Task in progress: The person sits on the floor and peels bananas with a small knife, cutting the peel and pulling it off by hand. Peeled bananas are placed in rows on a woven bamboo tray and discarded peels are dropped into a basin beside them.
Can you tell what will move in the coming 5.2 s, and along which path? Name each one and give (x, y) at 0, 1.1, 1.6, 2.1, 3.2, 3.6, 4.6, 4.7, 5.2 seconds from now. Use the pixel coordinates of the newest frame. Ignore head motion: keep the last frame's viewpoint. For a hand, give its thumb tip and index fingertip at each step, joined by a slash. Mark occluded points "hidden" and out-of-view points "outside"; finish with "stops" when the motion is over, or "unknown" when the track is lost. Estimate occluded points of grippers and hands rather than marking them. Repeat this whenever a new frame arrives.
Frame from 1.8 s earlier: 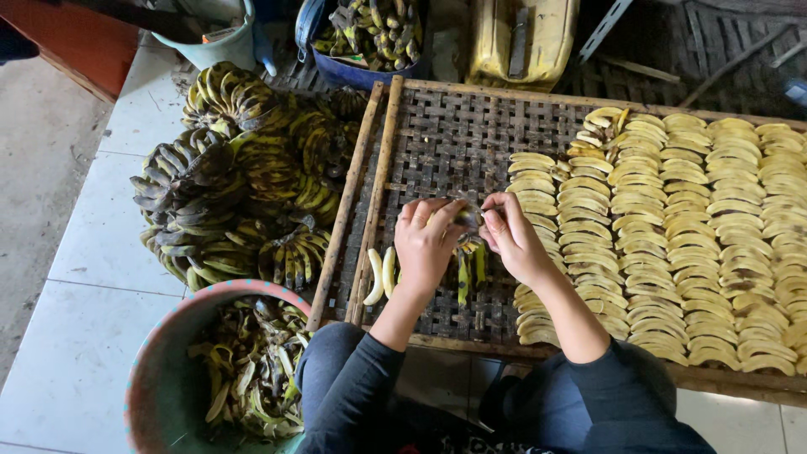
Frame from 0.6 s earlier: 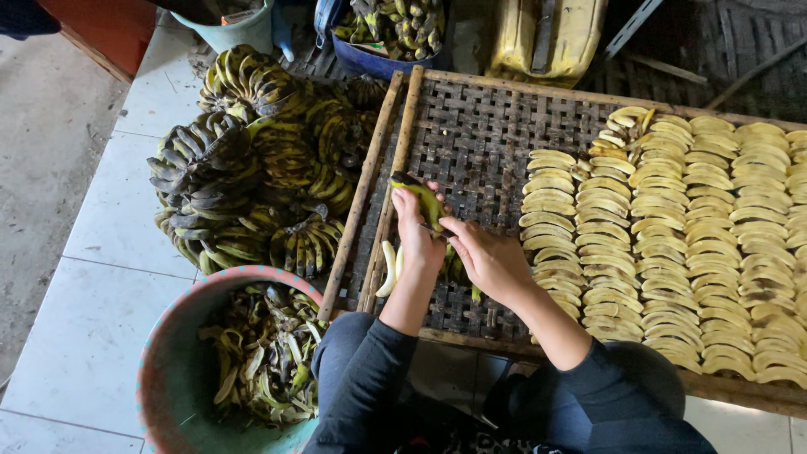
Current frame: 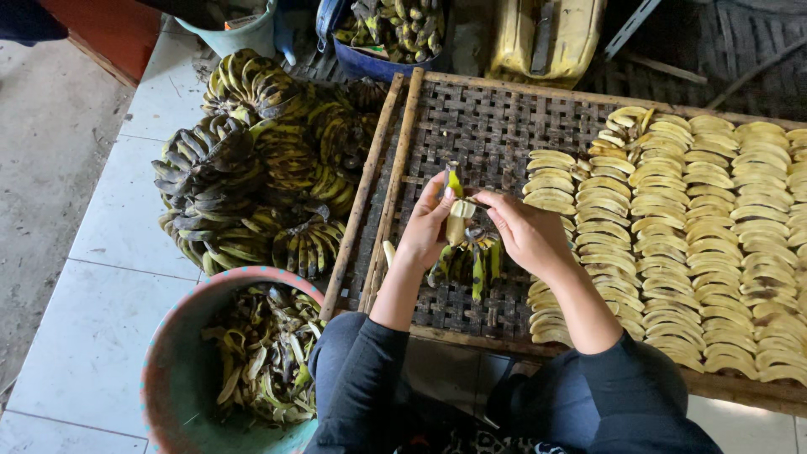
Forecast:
small knife with teal handle: (474, 202) (506, 205) (507, 200) (505, 191) (481, 215) (488, 196) (451, 208) (447, 209) (472, 233)
small bunch of green bananas: (468, 261) (468, 261) (468, 261) (468, 261) (468, 261) (468, 261) (468, 261) (468, 261) (455, 250)
small banana: (455, 212) (482, 214) (472, 219) (469, 214) (447, 209) (439, 205) (392, 226) (401, 233) (413, 240)
left hand: (448, 189)/(455, 172) (482, 214)/(483, 191) (464, 202)/(474, 200) (462, 197)/(468, 197) (429, 189)/(434, 189) (441, 191)/(438, 181) (441, 218)/(396, 195) (446, 250)/(411, 211) (457, 255)/(418, 237)
right hand: (488, 211)/(479, 195) (480, 209)/(502, 186) (488, 192)/(487, 187) (486, 191)/(483, 189) (461, 212)/(463, 207) (471, 199)/(477, 192) (397, 231)/(391, 217) (447, 227)/(449, 218) (466, 263)/(464, 244)

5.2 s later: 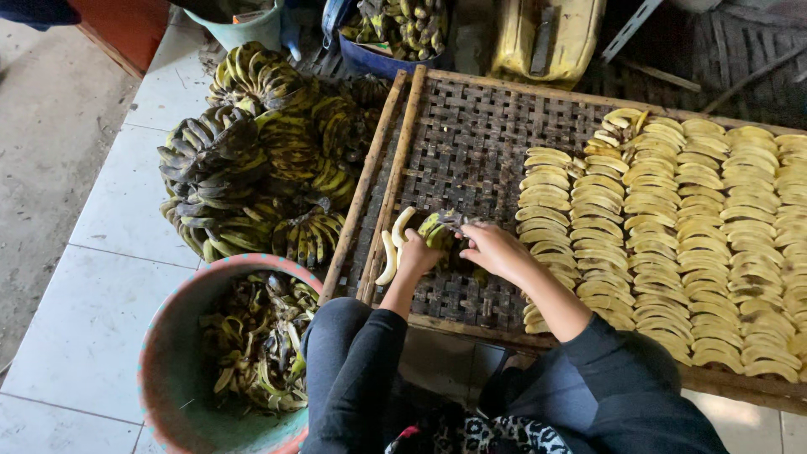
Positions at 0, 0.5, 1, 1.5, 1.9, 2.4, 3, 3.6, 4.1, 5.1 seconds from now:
small knife with teal handle: (469, 224) (474, 205) (534, 244) (659, 267) (691, 290) (654, 284) (519, 209) (342, 349) (393, 357) (481, 371)
small bunch of green bananas: (453, 238) (456, 237) (455, 244) (553, 228) (584, 254) (552, 259) (483, 213) (500, 214) stops
green basin with red rim: (240, 356) (240, 356) (240, 356) (240, 356) (240, 356) (240, 356) (240, 356) (247, 361) (278, 361) (374, 347)
left hand: (454, 246)/(417, 229) (419, 197)/(426, 213) (415, 244)/(386, 220) (411, 236)/(410, 209) (436, 224)/(404, 204) (435, 261)/(383, 244) (509, 332)/(491, 281) (509, 447)/(504, 405) (387, 380)/(385, 363) (368, 317)/(368, 307)
right hand: (462, 254)/(461, 235) (460, 224)/(471, 195) (462, 239)/(478, 226) (567, 224)/(596, 222) (596, 248)/(624, 243) (564, 255)/(588, 254) (489, 202)/(512, 210) (311, 371)/(326, 365) (352, 338)/(363, 342) (451, 357)/(455, 355)

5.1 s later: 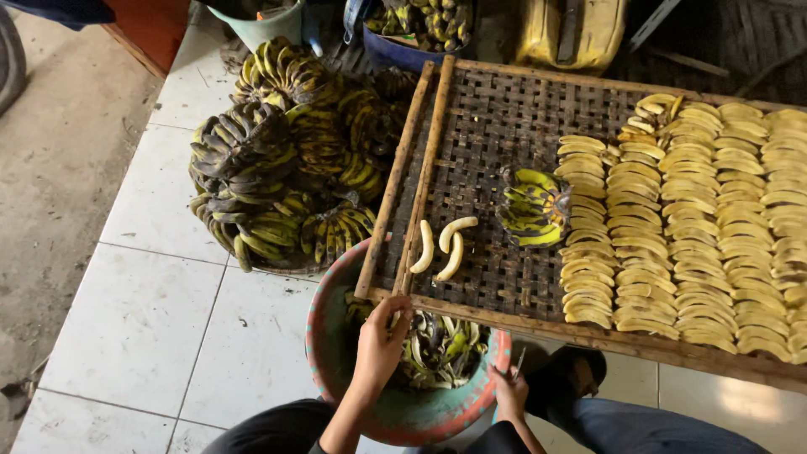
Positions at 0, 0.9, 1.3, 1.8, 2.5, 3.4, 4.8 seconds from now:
small knife with teal handle: (518, 366) (541, 346) (545, 274) (558, 215) (561, 191) (530, 242) (446, 280)
green basin with red rim: (407, 343) (398, 315) stops
small banana: hidden hidden hidden hidden hidden (507, 234) (431, 291)
left hand: (410, 312)/(409, 302) (327, 293)/(324, 288) (349, 269)/(345, 265) (314, 288)/(311, 279) (439, 297)/(438, 278) (464, 293)/(443, 256) (417, 307)/(419, 280)
right hand: (487, 352)/(490, 350) (513, 343)/(527, 331) (523, 259)/(529, 247) (540, 220)/(547, 205) (511, 214)/(521, 194) (491, 231)/(503, 221) (447, 284)/(448, 287)

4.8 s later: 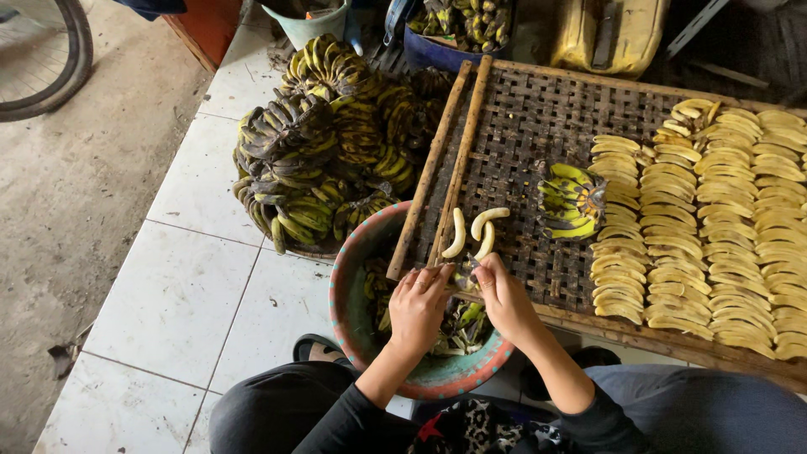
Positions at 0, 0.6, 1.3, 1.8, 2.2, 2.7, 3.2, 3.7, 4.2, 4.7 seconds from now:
small knife with teal handle: (477, 266) (499, 366) (469, 271) (487, 315) (504, 300) (492, 294) (548, 245) (574, 221) (567, 266) (505, 308)
small bunch of green bananas: (571, 202) (571, 202) (571, 202) (571, 202) (571, 202) (571, 202) (571, 202) (559, 190) (558, 203) (558, 201)
small banana: (462, 275) (383, 264) (427, 280) (459, 269) (418, 252) (426, 246) (449, 249) (442, 242) stops
small banana: hidden hidden hidden hidden hidden hidden hidden hidden (549, 242) (482, 291)
banana peel: hidden hidden hidden (469, 283) (475, 280) (437, 358) hidden hidden hidden hidden
left hand: (448, 290)/(452, 263) (395, 259)/(395, 233) (414, 261)/(432, 250) (447, 270)/(449, 251) (419, 260)/(428, 254) (423, 257)/(430, 255) (435, 249)/(424, 238) (442, 259)/(439, 255) (458, 294)/(436, 284) (447, 345)/(432, 314)
right hand: (479, 269)/(478, 273) (461, 302)/(462, 316) (453, 273)/(453, 274) (480, 260)/(471, 276) (484, 269)/(480, 281) (463, 280)/(467, 275) (515, 242)/(526, 232) (554, 201)/(571, 197) (549, 252)/(565, 242) (493, 280)/(493, 278)

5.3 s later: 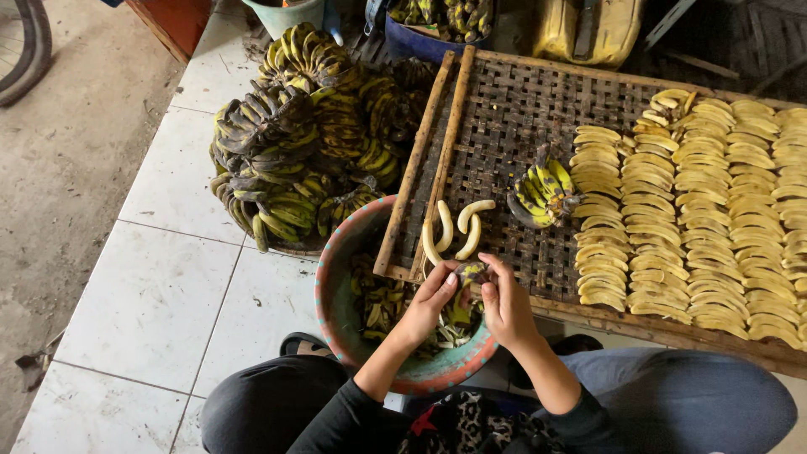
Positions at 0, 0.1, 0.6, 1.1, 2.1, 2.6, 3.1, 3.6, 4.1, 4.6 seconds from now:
small knife with teal handle: (492, 277) (489, 278) (489, 320) (487, 346) (458, 306) (468, 267) (448, 278) (495, 279) hidden hidden
small bunch of green bananas: (543, 192) (543, 192) (543, 192) (543, 192) (543, 192) (543, 192) (543, 192) (543, 192) (547, 193) (543, 215)
small banana: (469, 280) (470, 276) (455, 270) (391, 235) (409, 239) (422, 253) (411, 255) (402, 263) (458, 247) (457, 244)
left hand: (455, 276)/(467, 273) (457, 279)/(467, 271) (440, 276)/(446, 255) (394, 243)/(380, 221) (403, 243)/(408, 224) (414, 250)/(428, 238) (428, 252)/(438, 237) (411, 248)/(404, 241) (436, 250)/(436, 246) (437, 262)/(441, 261)
right hand: (486, 281)/(486, 255) (485, 280)/(484, 259) (479, 269)/(466, 278) (457, 294)/(456, 315) (464, 259)/(457, 262) (439, 260)/(441, 258) (436, 267)/(437, 266) (478, 259)/(472, 281) (547, 218)/(568, 192) (555, 212)/(559, 199)

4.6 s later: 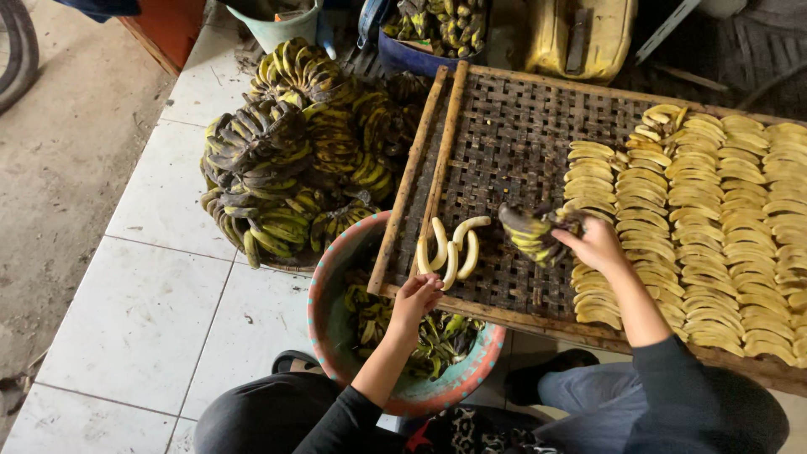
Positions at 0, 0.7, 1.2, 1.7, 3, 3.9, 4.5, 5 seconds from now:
small knife with teal handle: hidden (564, 255) (573, 322) (517, 317) (454, 274) (444, 311) (433, 310) (419, 312)
small bunch of green bananas: (538, 235) (518, 271) (514, 267) (511, 274) stops
small banana: hidden hidden (502, 294) (470, 293) (441, 279) (380, 260) (412, 278) (411, 278)
left hand: (431, 279)/(436, 278) (444, 289)/(449, 290) (438, 289)/(439, 287) (497, 321)/(485, 296) (439, 291)/(429, 265) (376, 264)/(378, 240) (388, 265)/(418, 263) (389, 267)/(414, 266)
right hand: (549, 229)/(553, 216) (552, 245)/(573, 239) (498, 304)/(511, 281) (497, 297)/(492, 280) (466, 288)/(468, 257) (443, 313)/(446, 314) (447, 318)/(436, 291) (438, 319)/(429, 298)

